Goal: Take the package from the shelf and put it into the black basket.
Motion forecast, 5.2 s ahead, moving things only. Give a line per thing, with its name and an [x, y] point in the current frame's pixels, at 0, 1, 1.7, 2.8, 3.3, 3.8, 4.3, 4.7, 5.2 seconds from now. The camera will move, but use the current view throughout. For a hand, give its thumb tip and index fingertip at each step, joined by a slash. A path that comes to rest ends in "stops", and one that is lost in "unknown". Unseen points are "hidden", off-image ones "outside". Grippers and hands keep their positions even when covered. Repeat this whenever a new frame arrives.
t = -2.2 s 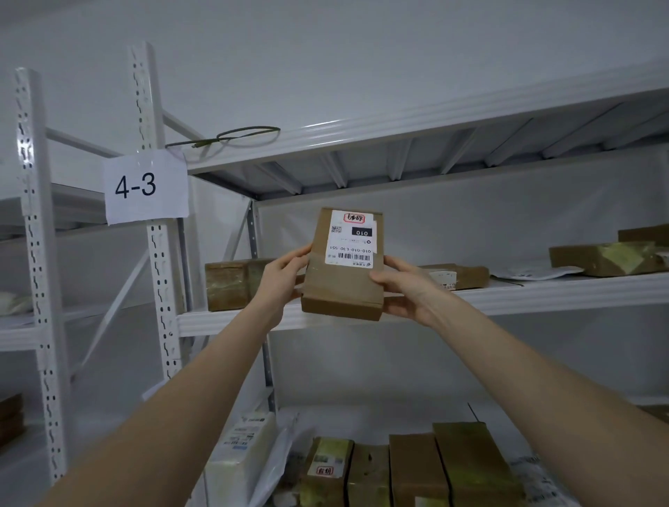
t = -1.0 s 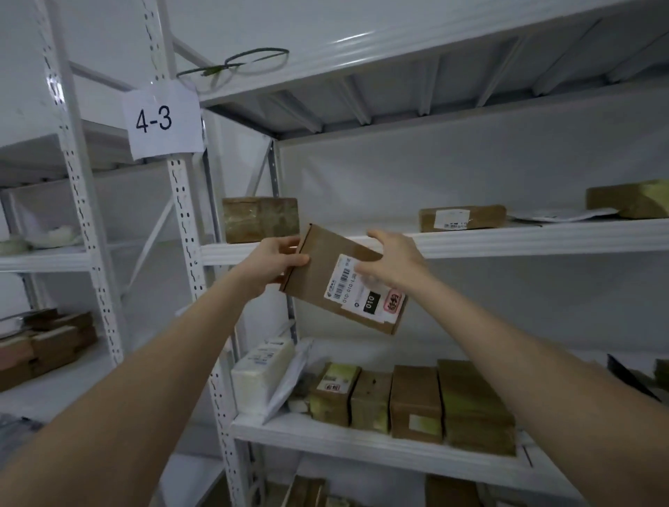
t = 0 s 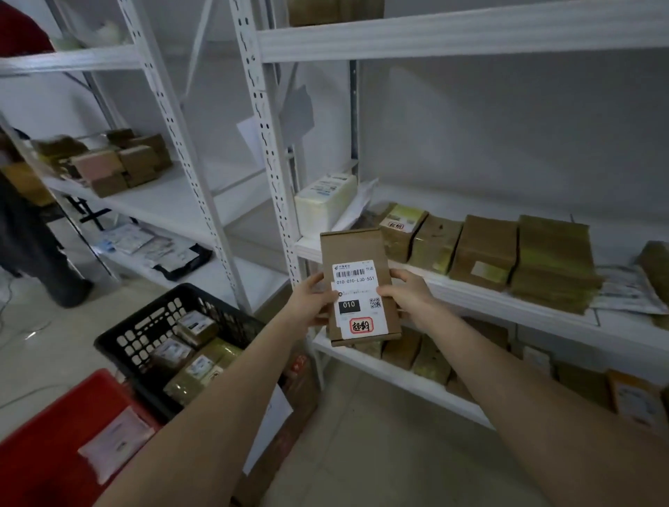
flat brown cardboard box with white label: [359, 286] [214, 330] [197, 350] [202, 366] [233, 380] [232, 388] [239, 392] [236, 394] [233, 400]
left hand: [339, 298]/[326, 275] [195, 341]/[188, 334] [180, 351]/[177, 343] [178, 377]/[165, 380] [203, 393]/[208, 397] [204, 402]/[207, 404] [232, 410]/[227, 383] [220, 414]/[219, 382] [220, 414]/[208, 380]
right hand: [377, 292]/[381, 272] [226, 328]/[233, 315] [214, 347]/[219, 339] [209, 358]/[217, 338] [236, 362]/[240, 358] [236, 372]/[238, 366] [247, 383]/[243, 372] [243, 385]/[240, 373] [235, 391]/[221, 367]

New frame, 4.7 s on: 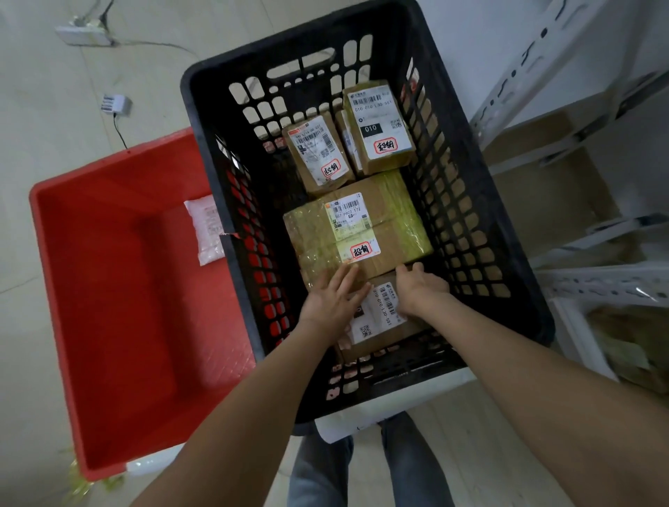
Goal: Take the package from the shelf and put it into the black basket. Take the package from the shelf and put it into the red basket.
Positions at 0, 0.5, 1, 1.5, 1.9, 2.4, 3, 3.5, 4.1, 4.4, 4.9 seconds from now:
left hand: [347, 333]/[367, 275] [347, 325]/[352, 262] [345, 318]/[345, 259] [348, 318]/[325, 256] [345, 294]/[343, 229] outside unknown
right hand: [399, 310]/[403, 273] [382, 305]/[381, 245] [390, 307]/[373, 241] [396, 307]/[379, 241] [417, 294]/[411, 235] outside unknown

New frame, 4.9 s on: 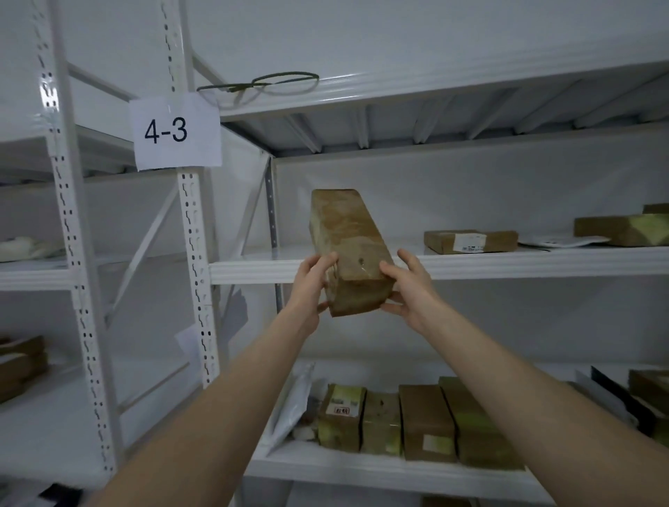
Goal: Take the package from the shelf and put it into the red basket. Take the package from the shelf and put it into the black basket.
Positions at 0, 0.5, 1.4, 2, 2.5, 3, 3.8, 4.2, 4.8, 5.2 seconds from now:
long tape-wrapped brown box: [349, 251] [378, 275] [380, 308] [338, 410] outside outside outside outside outside outside
left hand: [337, 253]/[329, 253] [378, 300]/[359, 287] [368, 324]/[358, 314] [322, 434]/[321, 404] outside outside outside outside outside outside
right hand: [378, 264]/[394, 250] [397, 295]/[413, 283] [383, 323]/[406, 305] [347, 431]/[359, 389] outside outside outside outside outside outside

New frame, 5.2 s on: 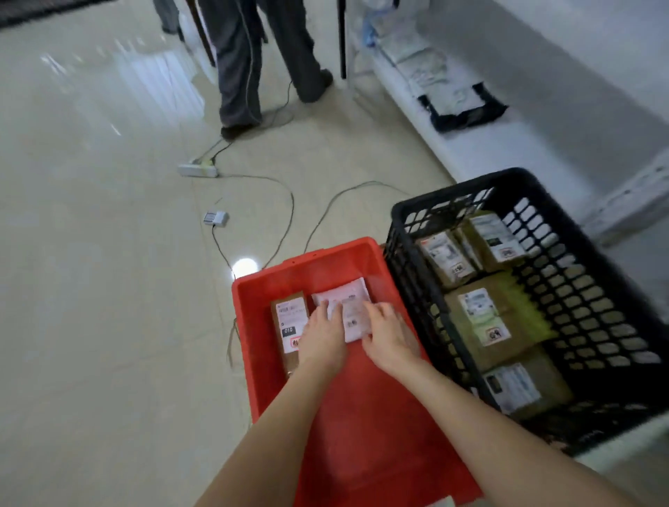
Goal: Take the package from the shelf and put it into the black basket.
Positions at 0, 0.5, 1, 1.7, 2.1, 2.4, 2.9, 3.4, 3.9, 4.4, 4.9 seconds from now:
left hand: [339, 336]/[335, 299] [667, 344]/outside unknown
right hand: [366, 331]/[363, 298] outside unknown

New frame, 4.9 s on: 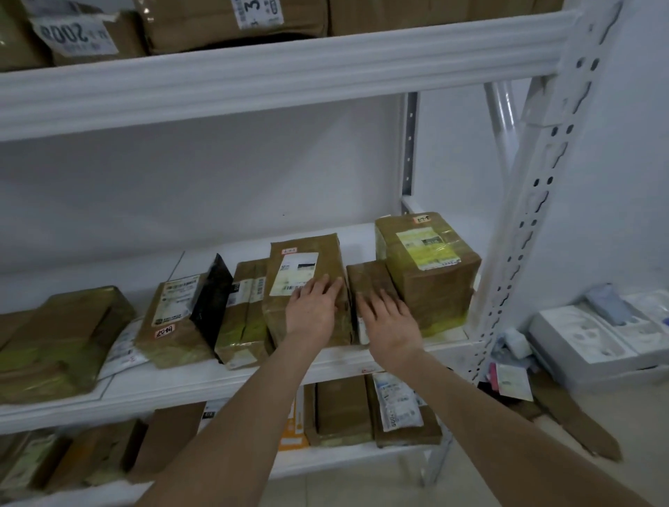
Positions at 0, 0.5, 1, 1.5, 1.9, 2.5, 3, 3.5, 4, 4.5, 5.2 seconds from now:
small taped brown box with white label: [371, 291] [369, 299] [375, 334] [388, 362] [390, 362] [394, 390] [272, 485] outside outside outside outside
left hand: [331, 300]/[337, 270] [343, 328]/[348, 321] [354, 347]/[366, 342] [353, 364]/[337, 356] [358, 364]/[359, 349] [356, 398]/[344, 359] [251, 495]/[234, 450] outside outside outside outside
right hand: [366, 333]/[361, 290] [365, 333]/[368, 324] [367, 333]/[399, 309] [389, 357]/[416, 324] [408, 355]/[408, 344] [402, 386]/[401, 352] [301, 459]/[297, 429] outside outside outside outside

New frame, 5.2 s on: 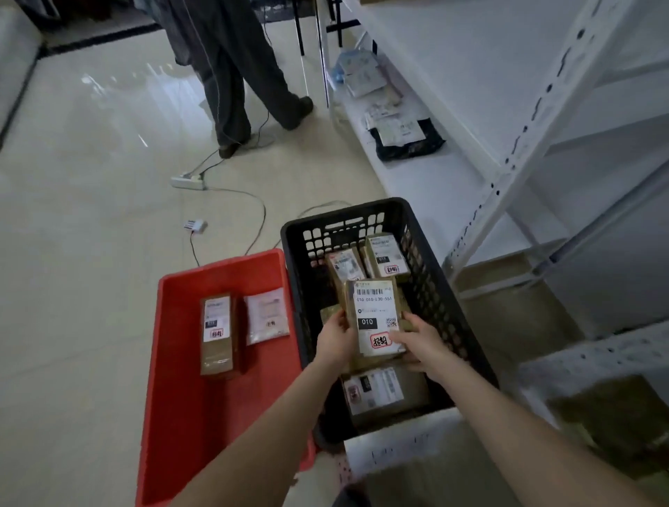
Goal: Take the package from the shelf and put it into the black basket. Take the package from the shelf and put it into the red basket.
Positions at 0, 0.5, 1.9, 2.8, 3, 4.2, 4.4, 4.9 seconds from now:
small taped brown box with white label: [375, 319] [332, 258] [323, 271] hidden hidden hidden hidden hidden
left hand: [359, 320]/[347, 308] [330, 280]/[311, 265] [436, 375]/[457, 327] unknown
right hand: [388, 337]/[395, 313] [346, 287]/[353, 267] [478, 392]/[503, 362] unknown

